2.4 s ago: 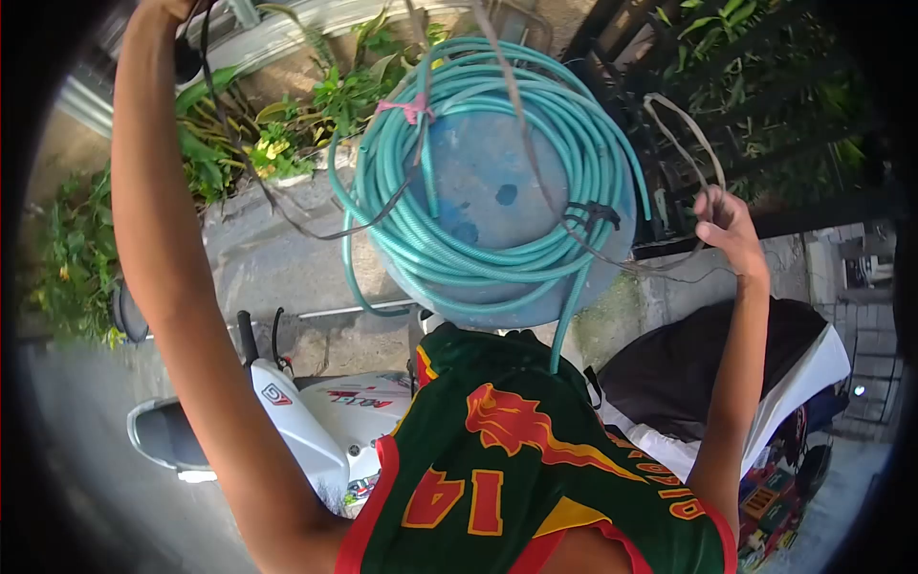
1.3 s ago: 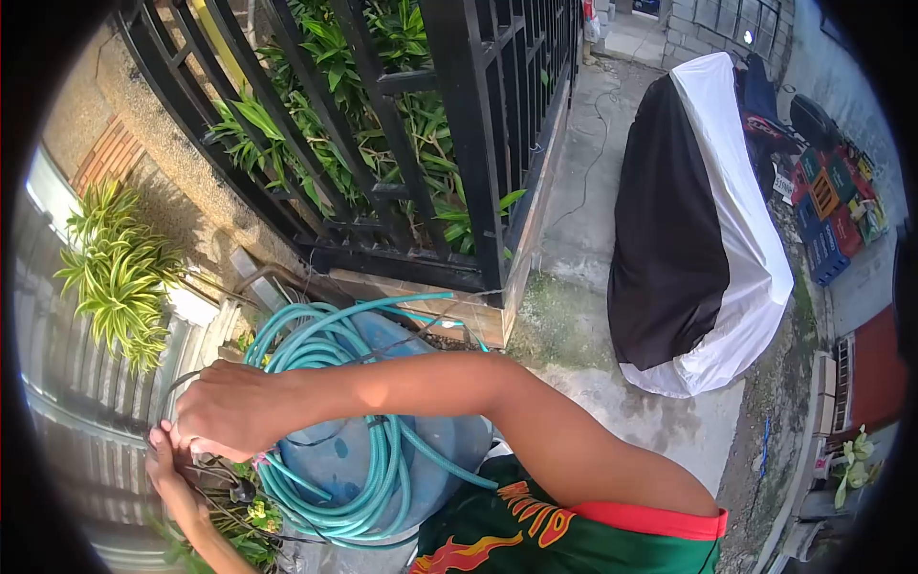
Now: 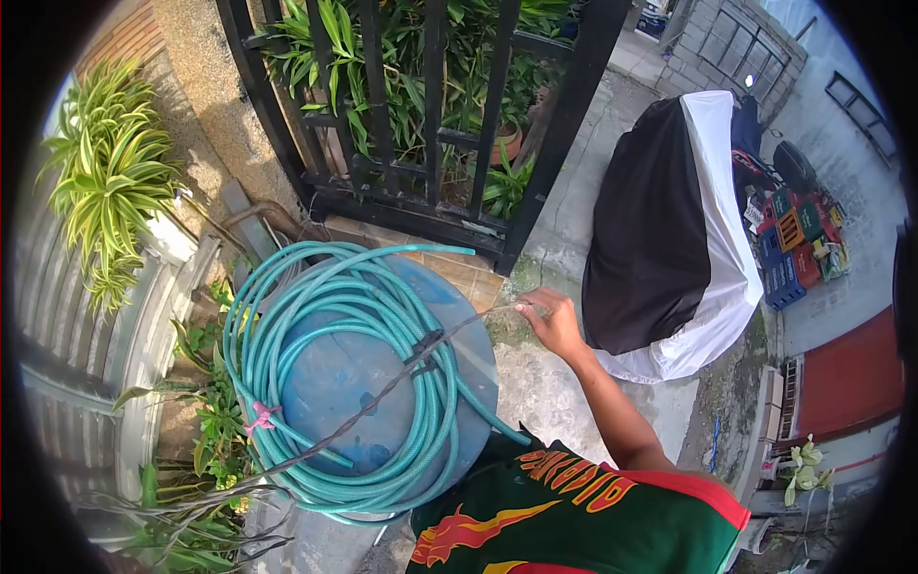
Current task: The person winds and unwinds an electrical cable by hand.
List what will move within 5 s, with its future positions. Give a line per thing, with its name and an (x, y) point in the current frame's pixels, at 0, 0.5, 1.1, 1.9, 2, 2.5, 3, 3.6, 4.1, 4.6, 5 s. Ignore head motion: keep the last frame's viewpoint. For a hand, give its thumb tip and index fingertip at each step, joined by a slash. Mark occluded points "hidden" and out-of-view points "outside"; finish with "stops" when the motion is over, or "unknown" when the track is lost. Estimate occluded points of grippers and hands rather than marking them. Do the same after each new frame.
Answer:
gray-brown electrical cable with plug: (237, 491) (166, 510) (204, 450) (161, 417) (145, 399) (214, 397) (195, 361) (184, 357) (199, 368) (202, 379) (206, 384)
right hand: (517, 308)/(520, 302) (402, 352)/(408, 345) (343, 334)/(340, 296) (168, 398)/(165, 382) (146, 371)/(141, 354) (206, 345)/(192, 347) (166, 286)/(148, 287) (161, 289)/(137, 297) (179, 297)/(150, 305) (180, 293)/(155, 296) (198, 319)/(176, 320)

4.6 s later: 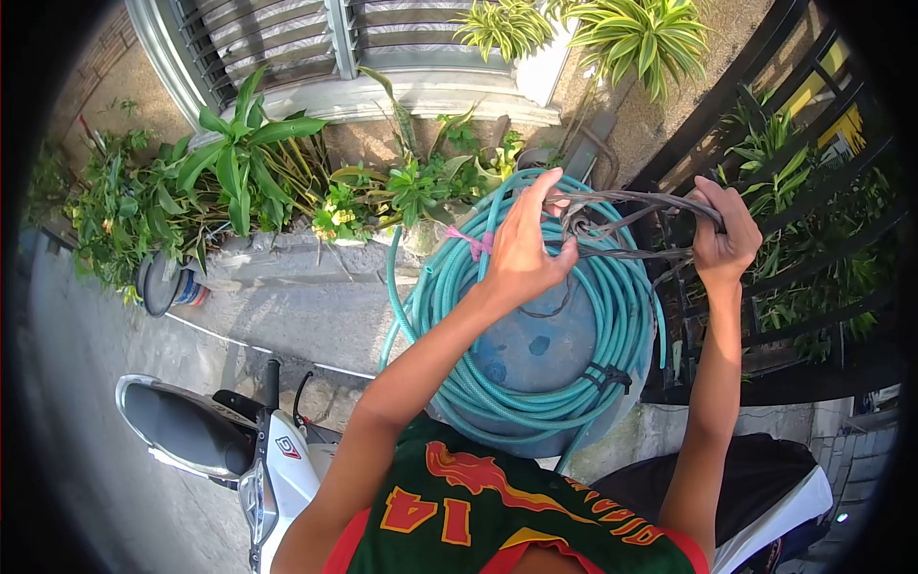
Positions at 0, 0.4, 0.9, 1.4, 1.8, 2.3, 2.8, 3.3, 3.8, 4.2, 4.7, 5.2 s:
gray-brown electrical cable with plug: (617, 218) (611, 222) (586, 286) (589, 311) (588, 349) (572, 372) (570, 373) (560, 370) (584, 387) (580, 376) (562, 372) (590, 366)
left hand: (574, 242)/(555, 170) (555, 220)/(538, 159) (549, 232)/(555, 201) (562, 265)/(571, 243) (538, 343)/(576, 284) (557, 347)/(580, 319) (537, 379)/(561, 351) (494, 351)/(496, 320) (549, 418)/(561, 384) (555, 412)/(559, 378) (553, 398)/(546, 379) (493, 521)/(484, 516)
right hand: (697, 192)/(704, 174) (684, 216)/(692, 200) (619, 324)/(621, 319) (622, 334)/(624, 331) (622, 345)/(626, 338) (617, 360)/(621, 351) (608, 388)/(616, 368) (613, 393)/(612, 369) (629, 386)/(628, 379) (645, 359)/(639, 356) stops

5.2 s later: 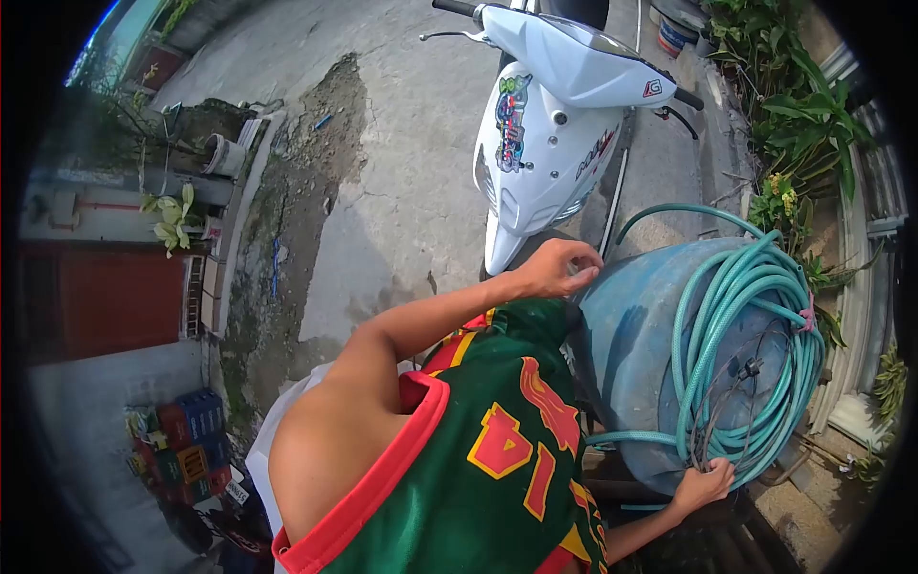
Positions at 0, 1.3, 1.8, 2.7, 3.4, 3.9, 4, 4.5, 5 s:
gray-brown electrical cable with plug: (717, 416) (714, 363) hidden hidden hidden hidden hidden hidden hidden
left hand: (593, 277)/(597, 268) (380, 278)/(382, 274) (297, 240)/(299, 248) (312, 83)/(315, 88) (350, 10)/(349, 21) outside outside outside outside
right hand: (705, 473)/(713, 469) (643, 418)/(682, 406) (398, 210)/(417, 203) (374, 41)/(384, 43) (413, 4)/(415, 5) outside outside outside outside

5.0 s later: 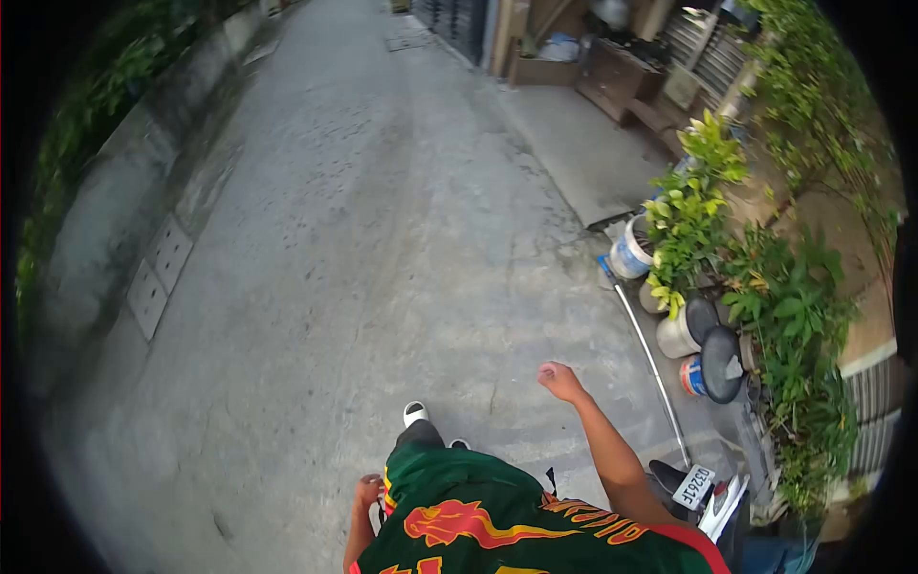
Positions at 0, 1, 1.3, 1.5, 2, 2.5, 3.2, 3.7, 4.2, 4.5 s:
left hand: (385, 485)/(386, 478) (457, 180)/(457, 183) (449, 177)/(451, 182) (474, 158)/(474, 163) (559, 93)/(558, 94) (597, 184)/(596, 189) (662, 292)/(660, 294) (724, 388)/(719, 390) (761, 427)/(758, 428) (774, 447)/(771, 448)
right hand: (542, 379)/(544, 372) (574, 271)/(574, 276) (604, 174)/(603, 174) (602, 188)/(601, 189) (550, 184)/(546, 187) (490, 229)/(485, 225) (579, 329)/(573, 325) (692, 425)/(686, 423) (776, 456)/(771, 454) (765, 469)/(761, 468)

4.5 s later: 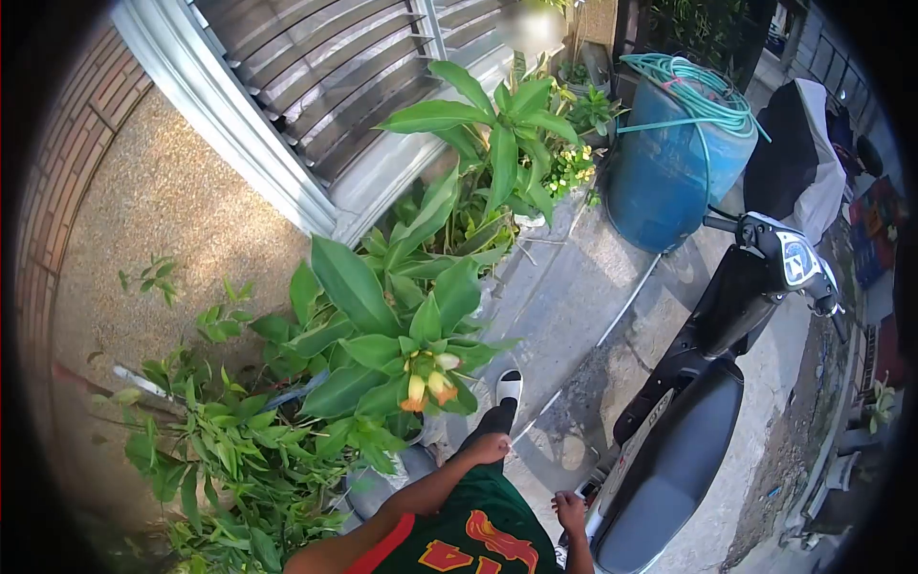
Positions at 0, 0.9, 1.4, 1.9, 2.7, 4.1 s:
gray-brown electrical cable with plug: (713, 95) (713, 95) (713, 95) (713, 95) (716, 89) (700, 53)
left hand: (507, 447)/(507, 440) (549, 298)/(542, 304) (593, 242)/(587, 250) (588, 215)/(583, 223) (609, 111)/(600, 118) outside
right hand: (556, 498)/(553, 498) (648, 160)/(648, 162) (695, 84)/(696, 83) (718, 89)/(716, 85) (716, 90)/(712, 83) (714, 92)/(705, 81)

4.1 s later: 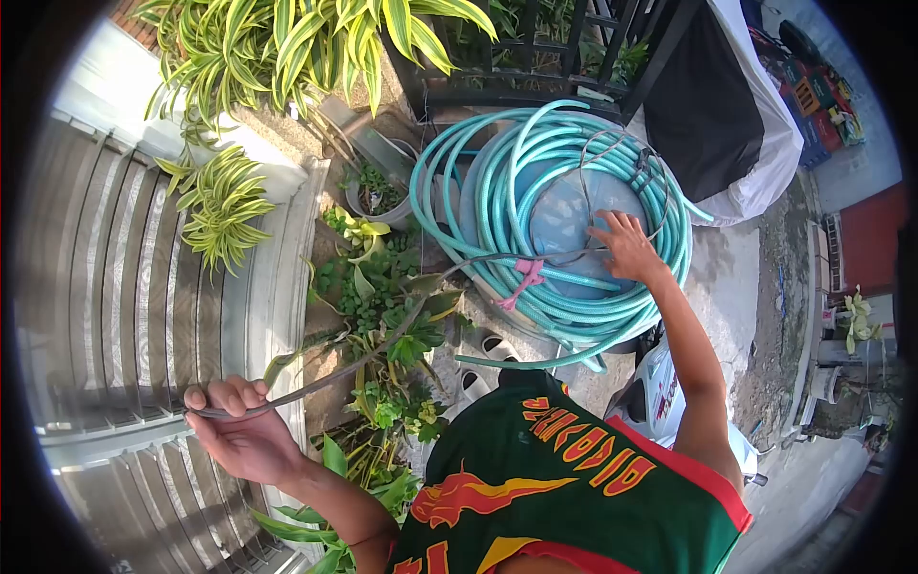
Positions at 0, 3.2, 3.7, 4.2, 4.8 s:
gray-brown electrical cable with plug: (581, 237) hidden hidden (648, 221) (672, 274)

